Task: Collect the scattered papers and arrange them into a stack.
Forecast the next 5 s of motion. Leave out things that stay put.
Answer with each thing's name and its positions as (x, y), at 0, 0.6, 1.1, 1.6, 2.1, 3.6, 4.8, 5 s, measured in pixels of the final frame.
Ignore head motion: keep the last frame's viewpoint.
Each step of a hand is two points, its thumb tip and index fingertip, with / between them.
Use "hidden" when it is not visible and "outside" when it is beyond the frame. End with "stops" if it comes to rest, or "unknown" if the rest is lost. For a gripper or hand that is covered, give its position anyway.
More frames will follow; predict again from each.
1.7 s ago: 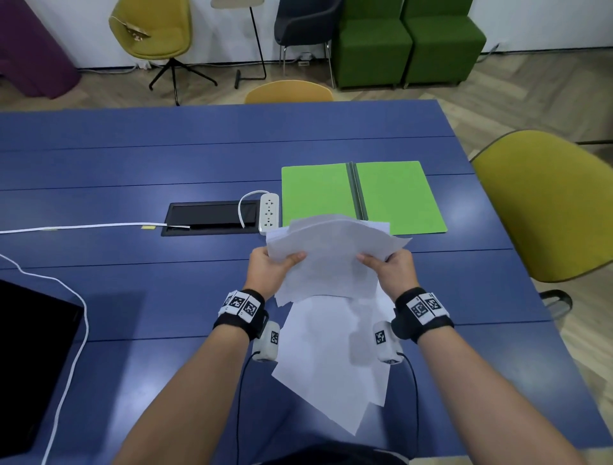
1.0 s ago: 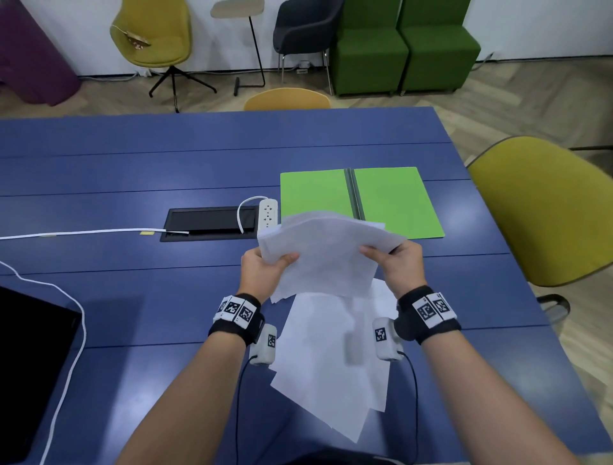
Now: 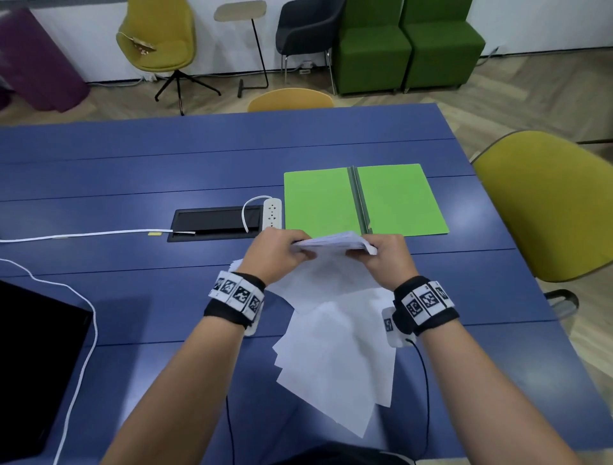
stack of white papers: (326, 267) (336, 261) (337, 268) (332, 280) (331, 275) (328, 254) (330, 270) (324, 260)
left hand: (314, 254)/(309, 248) (290, 265)/(282, 257) (290, 269)/(287, 266) (290, 285)/(285, 272) (288, 276)/(283, 272) (305, 271)/(294, 262) (302, 265)/(295, 255) (286, 252)/(287, 231)
right hand: (349, 252)/(354, 256) (384, 262)/(388, 252) (382, 272)/(386, 264) (375, 279)/(380, 271) (376, 276)/(383, 274) (349, 265)/(356, 259) (355, 271)/(359, 266) (352, 256)/(357, 263)

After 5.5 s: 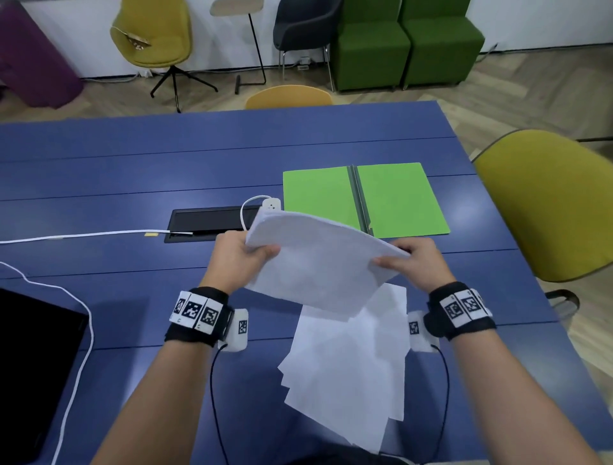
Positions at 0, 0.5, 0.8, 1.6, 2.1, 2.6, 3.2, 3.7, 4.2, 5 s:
stack of white papers: (321, 263) (334, 260) (331, 279) (327, 282) (321, 291) (308, 286) (301, 331) (300, 346) (302, 346) (312, 349)
loose white paper sheets: (347, 366) (347, 366) (347, 366) (347, 366) (347, 366) (347, 366) (371, 357) (373, 355) (369, 351) (373, 265)
left hand: (275, 249)/(269, 254) (284, 274)/(277, 267) (292, 284)/(286, 283) (289, 291)/(281, 291) (273, 288)/(268, 284) (288, 287)/(278, 286) (286, 322)/(280, 316) (286, 337)/(275, 337) (288, 336)/(271, 346) (298, 336)/(291, 329)
right hand: (373, 261)/(385, 261) (373, 272)/(380, 258) (368, 286)/(374, 280) (365, 291)/(371, 285) (359, 271)/(363, 268) (355, 259)/(363, 251) (383, 317)/(389, 314) (394, 335)/(430, 338) (383, 330)/(389, 326) (408, 257)/(410, 259)

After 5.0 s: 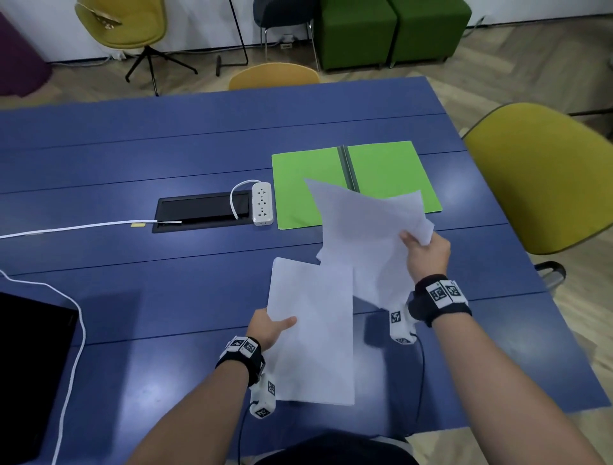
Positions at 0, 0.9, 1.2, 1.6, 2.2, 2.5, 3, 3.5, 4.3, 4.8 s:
stack of white papers: (310, 331) (323, 328) (322, 334) (321, 303) (327, 251) (327, 247) (325, 247) (327, 250) (304, 201) (317, 236)
loose white paper sheets: (370, 244) (324, 303) hidden hidden hidden hidden hidden hidden hidden hidden
left hand: (296, 319)/(288, 313) (279, 296)/(292, 304) (301, 317)/(294, 315) (297, 295)/(291, 284) (298, 257)/(290, 247) (298, 251)/(290, 243) (297, 254)/(289, 252) (303, 259)/(296, 251) (266, 224)/(254, 210) (270, 246)/(264, 239)
right hand: (403, 235)/(405, 237) (358, 277)/(362, 269) (345, 302)/(349, 291) (352, 290)/(358, 277) (357, 247)/(361, 239) (354, 248)/(358, 240) (352, 250)/(357, 238) (351, 253)/(357, 245) (354, 238)/(357, 229) (365, 241)/(367, 230)

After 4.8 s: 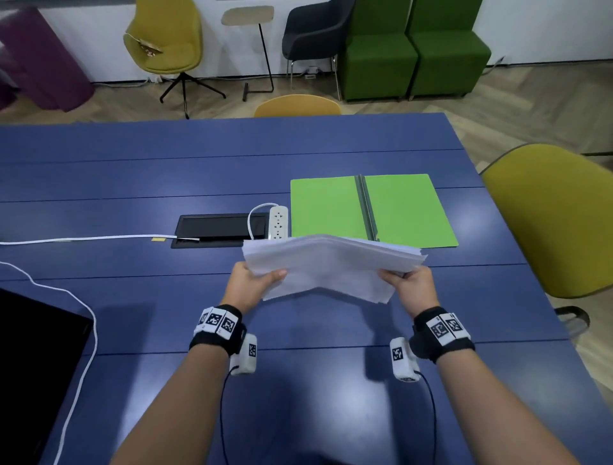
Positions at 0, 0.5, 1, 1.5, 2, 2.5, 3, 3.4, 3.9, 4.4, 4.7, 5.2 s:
stack of white papers: (331, 266) (334, 280) (331, 282) (332, 289) (328, 267) (335, 269) (332, 278) (332, 277) (323, 267) (337, 280) (334, 264) (334, 268)
left hand: (284, 273)/(279, 264) (292, 283)/(283, 283) (292, 282)/(286, 277) (286, 281)/(278, 270) (308, 266)/(291, 269) (310, 276)/(302, 262) (312, 279)/(303, 265) (312, 281)/(303, 269) (308, 256)/(291, 265) (274, 268)/(267, 255) (288, 272)/(278, 258) (294, 273)/(289, 268)
right hand: (379, 274)/(381, 263) (377, 289)/(383, 280) (374, 287)/(379, 279) (373, 284)/(375, 278) (375, 256)/(385, 254) (360, 277)/(365, 264) (353, 289)/(359, 274) (351, 290)/(357, 273) (365, 258)/(367, 249) (382, 274)/(384, 264) (382, 273)/(385, 260) (377, 278)/(382, 273)

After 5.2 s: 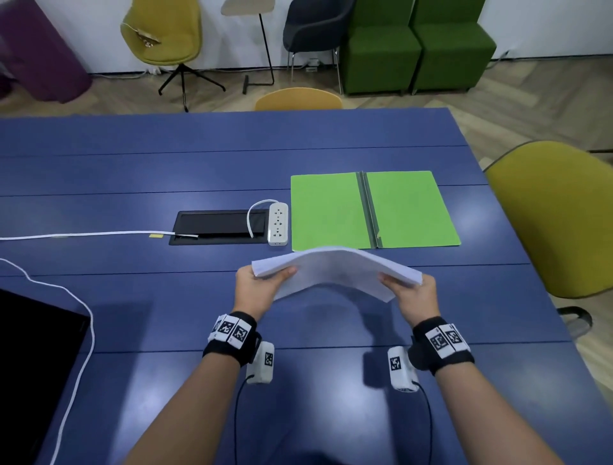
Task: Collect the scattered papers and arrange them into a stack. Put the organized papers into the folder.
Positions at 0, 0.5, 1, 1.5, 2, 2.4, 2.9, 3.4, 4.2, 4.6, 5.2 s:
stack of white papers: (335, 268) (335, 284) (331, 284) (327, 280) (329, 251) (326, 239) (330, 255) (317, 318) (301, 349) (298, 363) (299, 356)
green folder: (370, 209) (370, 209) (370, 209) (370, 209) (370, 209) (370, 206) (377, 239) (368, 301) (353, 346) (350, 369) (350, 374)
left hand: (295, 273)/(288, 268) (287, 275)/(282, 268) (319, 282)/(302, 282) (315, 277)/(308, 275) (318, 247)/(311, 245) (316, 236)/(307, 238) (319, 253)/(312, 252) (304, 314)/(295, 311) (289, 345)/(273, 348) (284, 360)/(274, 354) (286, 354)/(275, 344)
right hand: (379, 278)/(384, 274) (377, 279)/(379, 273) (363, 264)/(377, 264) (379, 263)/(382, 263) (398, 239)/(406, 232) (371, 219)/(391, 211) (377, 258)/(400, 243) (366, 333)/(391, 307) (365, 357)/(371, 319) (360, 387)/(366, 340) (361, 394)/(369, 350)

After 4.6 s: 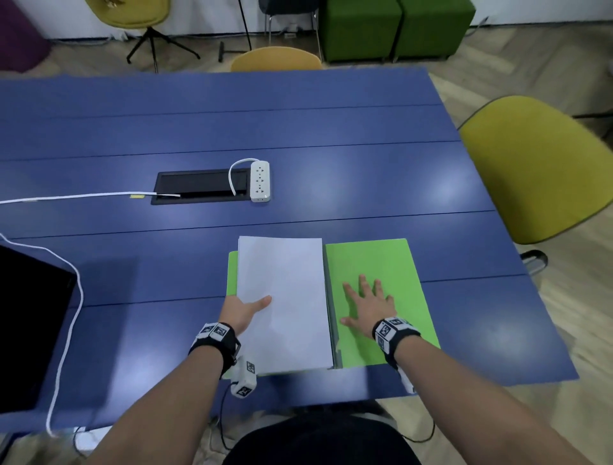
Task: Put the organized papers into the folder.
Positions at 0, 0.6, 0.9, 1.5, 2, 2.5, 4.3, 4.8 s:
stack of white papers: (284, 303) (284, 296) (287, 297) (275, 221) (272, 251) (269, 245) (268, 239) (266, 249)
left hand: (270, 299)/(260, 297) (272, 293)/(262, 288) (275, 295)/(265, 291) (255, 238)/(245, 238) (256, 256)/(247, 249) (257, 246)/(247, 241) (243, 241)/(236, 240) (250, 237)/(241, 234)
right hand: (341, 320)/(346, 280) (342, 325)/(348, 288) (343, 327)/(350, 294) (301, 231)/(301, 223) (295, 255)/(299, 244) (288, 248)/(295, 235) (228, 239)/(222, 206) (299, 201)/(297, 197)

